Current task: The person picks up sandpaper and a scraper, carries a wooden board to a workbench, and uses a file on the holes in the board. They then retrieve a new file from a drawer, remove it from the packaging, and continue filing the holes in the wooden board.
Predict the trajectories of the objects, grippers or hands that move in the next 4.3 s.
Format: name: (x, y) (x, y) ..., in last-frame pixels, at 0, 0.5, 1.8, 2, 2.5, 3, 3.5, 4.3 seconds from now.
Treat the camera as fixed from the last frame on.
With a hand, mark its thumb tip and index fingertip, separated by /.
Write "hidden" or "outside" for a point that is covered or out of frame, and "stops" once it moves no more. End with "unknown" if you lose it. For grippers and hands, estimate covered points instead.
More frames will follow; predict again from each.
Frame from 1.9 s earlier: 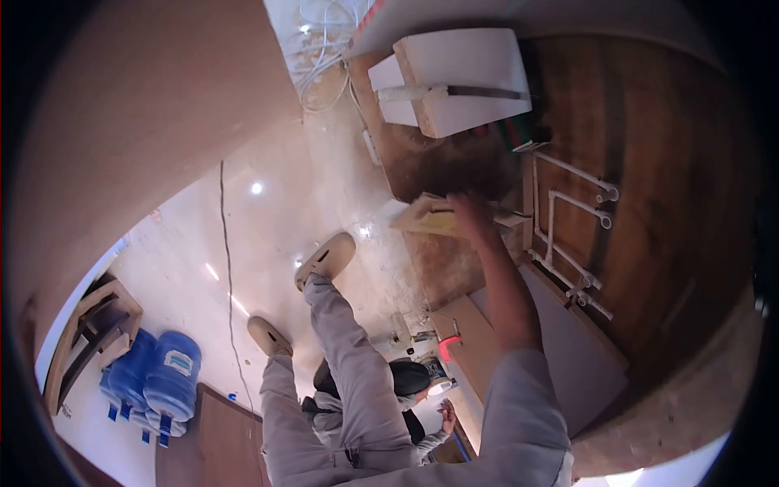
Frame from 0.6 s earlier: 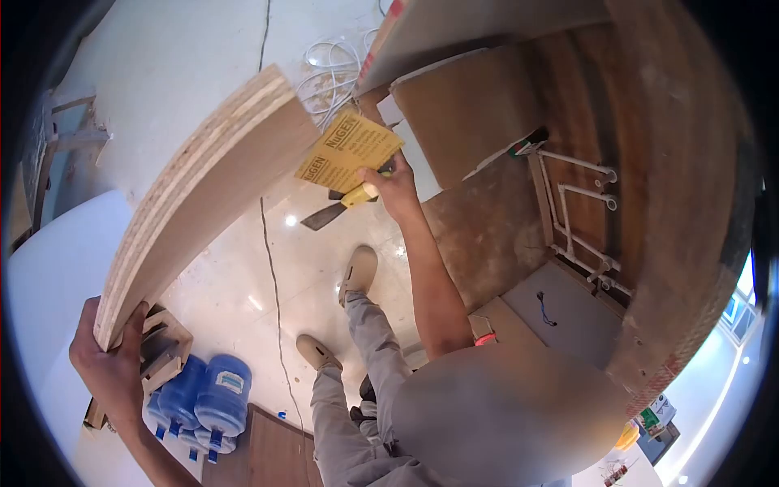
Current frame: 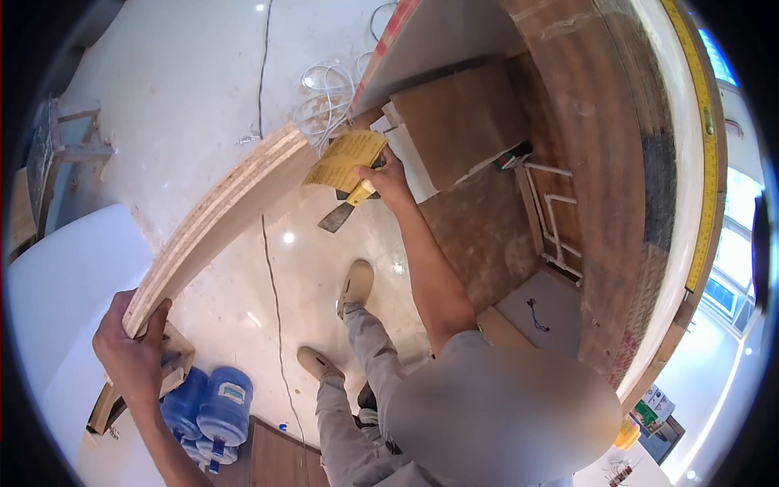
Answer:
plywood board with round holes: (222, 225) (227, 216) (212, 223) (209, 227) (166, 201) (51, 131) hidden hidden
yellow sandpaper and scraper bunch: (347, 168) (320, 244) (353, 257) (305, 306) (398, 401) hidden hidden outside
left hand: (156, 304)/(141, 300) (159, 297)/(142, 294) (158, 297)/(139, 287) (155, 301)/(138, 296) (92, 251)/(89, 239) unknown
right hand: (355, 169)/(367, 143) (336, 248)/(332, 215) (363, 276)/(376, 253) (333, 324)/(342, 290) (415, 456)/(425, 386) unknown

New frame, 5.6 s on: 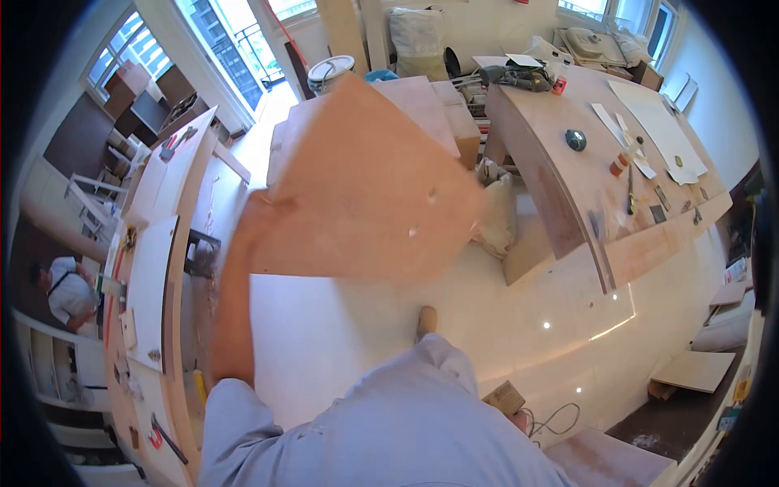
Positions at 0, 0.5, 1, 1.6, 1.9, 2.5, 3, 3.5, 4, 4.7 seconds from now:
plywood board with round holes: (365, 195) (361, 121) (371, 151) (372, 122) (372, 122) (372, 122) (372, 122) (372, 122) (365, 134) (370, 134)
yellow sandpaper and scraper bunch: (504, 399) (509, 235) (443, 132) (362, 120) (406, 113) (466, 106) (524, 81) (543, 107) stops
left hand: (300, 203)/(292, 205) (277, 113)/(281, 119) (288, 149)/(290, 160) (345, 132)/(344, 112) (375, 126)/(378, 114) (466, 98)/(477, 102) (397, 128)/(404, 120) (311, 179)/(299, 185) (285, 172)/(278, 181) (288, 175)/(284, 185)
right hand: (503, 415)/(513, 412) (510, 244)/(518, 242) (443, 136)/(449, 140) (368, 120)/(375, 122) (409, 116)/(414, 121) (468, 104)/(467, 109) (530, 82)/(535, 85) (462, 117)/(468, 114) (457, 146)/(462, 145) (462, 143)/(468, 148)

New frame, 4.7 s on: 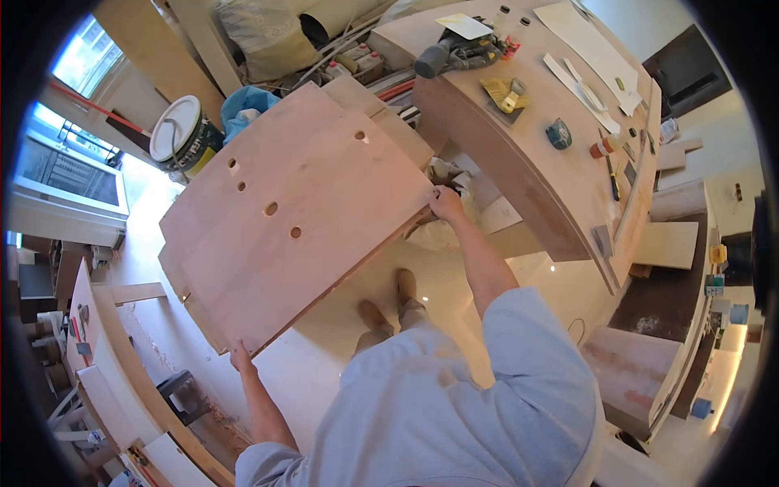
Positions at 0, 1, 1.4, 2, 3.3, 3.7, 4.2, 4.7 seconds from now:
plywood board with round holes: (298, 231) (329, 224) (349, 215) (357, 220) (352, 214) (345, 224) stops
file with black and yellow handle: (612, 177) (612, 177) (612, 177) (612, 177) (495, 222) (475, 228) (470, 218) (461, 207)
left hand: (238, 336)/(240, 342) (226, 295)/(212, 301) (256, 237)/(241, 229) (406, 253)/(393, 230) (446, 242)/(428, 217) (443, 239)/(434, 213) (440, 241)/(438, 210) (440, 242)/(427, 213)
right hand: (428, 193)/(435, 192) (458, 243)/(465, 244) (445, 284)/(453, 282) (605, 208)/(610, 201) (521, 251)/(512, 247) (504, 258)/(500, 239) (501, 232)/(492, 216) (496, 215)/(478, 206)

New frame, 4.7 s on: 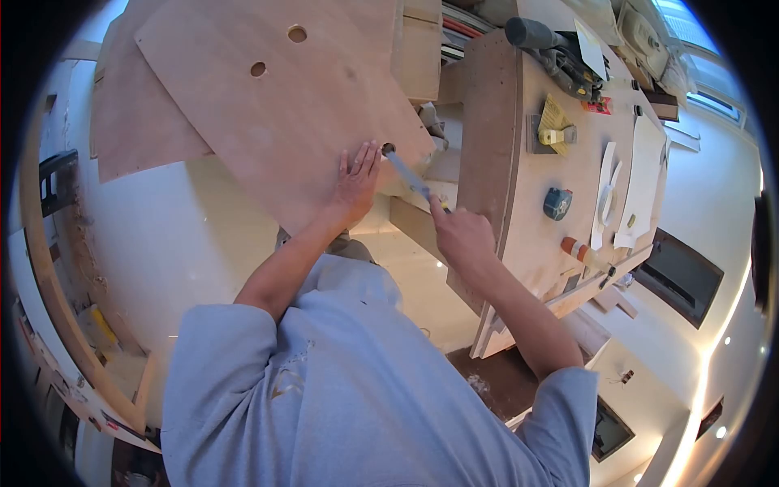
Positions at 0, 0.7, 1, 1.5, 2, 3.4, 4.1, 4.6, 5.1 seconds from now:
plywood board with round holes: (282, 95) (283, 94) (284, 94) (282, 95) (281, 93) (286, 55) stops
file with black and yellow handle: (416, 183) (410, 174) (404, 171) (422, 160) (418, 186) (545, 325) hidden hidden hidden
right hand: (443, 222)/(434, 194) (432, 197)/(423, 177) (419, 187)/(412, 167) (460, 186)/(445, 166) (441, 223)/(433, 196) (344, 320)/(315, 295) unknown

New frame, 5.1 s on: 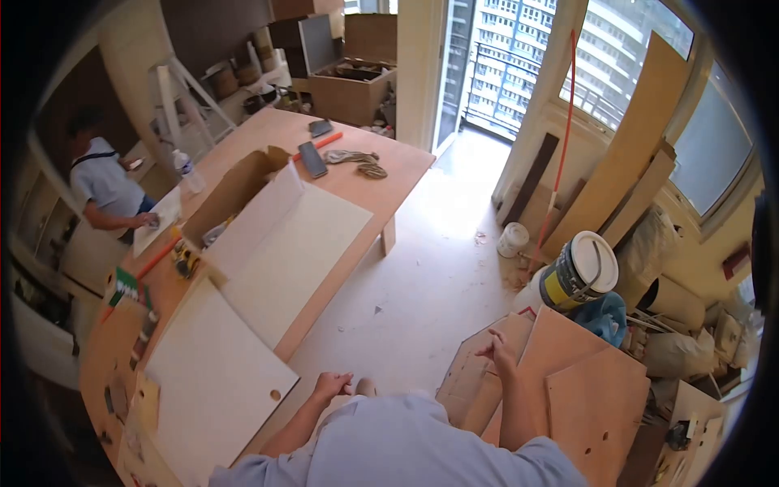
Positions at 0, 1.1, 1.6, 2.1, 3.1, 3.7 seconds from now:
left hand: (352, 370)/(353, 378) (473, 147)/(471, 155) (415, 116)/(415, 119) (361, 106)/(359, 109) (289, 80)/(289, 81) (270, 76)/(270, 78)
right hand: (492, 333)/(485, 333) (506, 176)/(510, 183) (499, 162)/(505, 165) (388, 102)/(387, 103) (316, 71)/(316, 72) (315, 94)/(317, 98)

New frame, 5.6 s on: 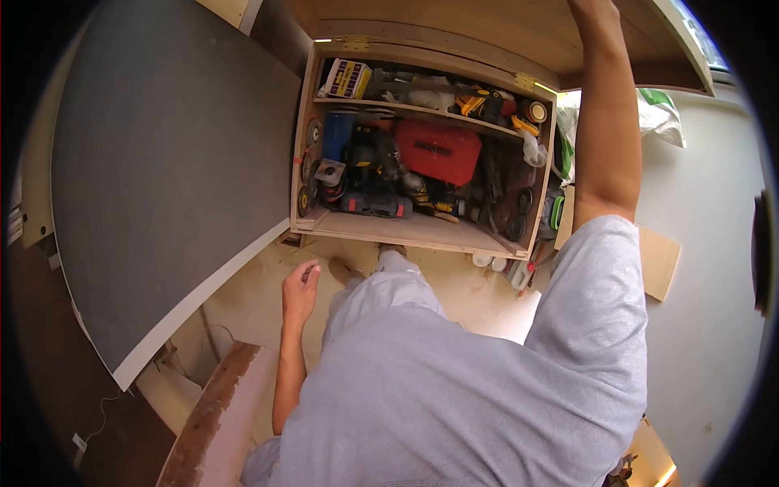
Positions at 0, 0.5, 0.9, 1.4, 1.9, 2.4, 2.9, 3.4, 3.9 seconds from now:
wooden tool chest lid: (487, 18) (461, 38) (453, 73) (422, 165) (420, 176) (396, 197) stops
dark wooden drawer: (210, 176) (210, 176) (210, 176) (210, 176) (210, 176) (210, 176) (210, 176) (205, 170) (211, 249)
left hand: (318, 269)/(315, 263) (330, 265)/(329, 258) (320, 169)/(367, 133) (336, 253)/(360, 236) (350, 251)/(363, 239) (334, 282)/(321, 272) (201, 216)/(194, 206) (183, 209)/(182, 198) (192, 292)/(187, 274)

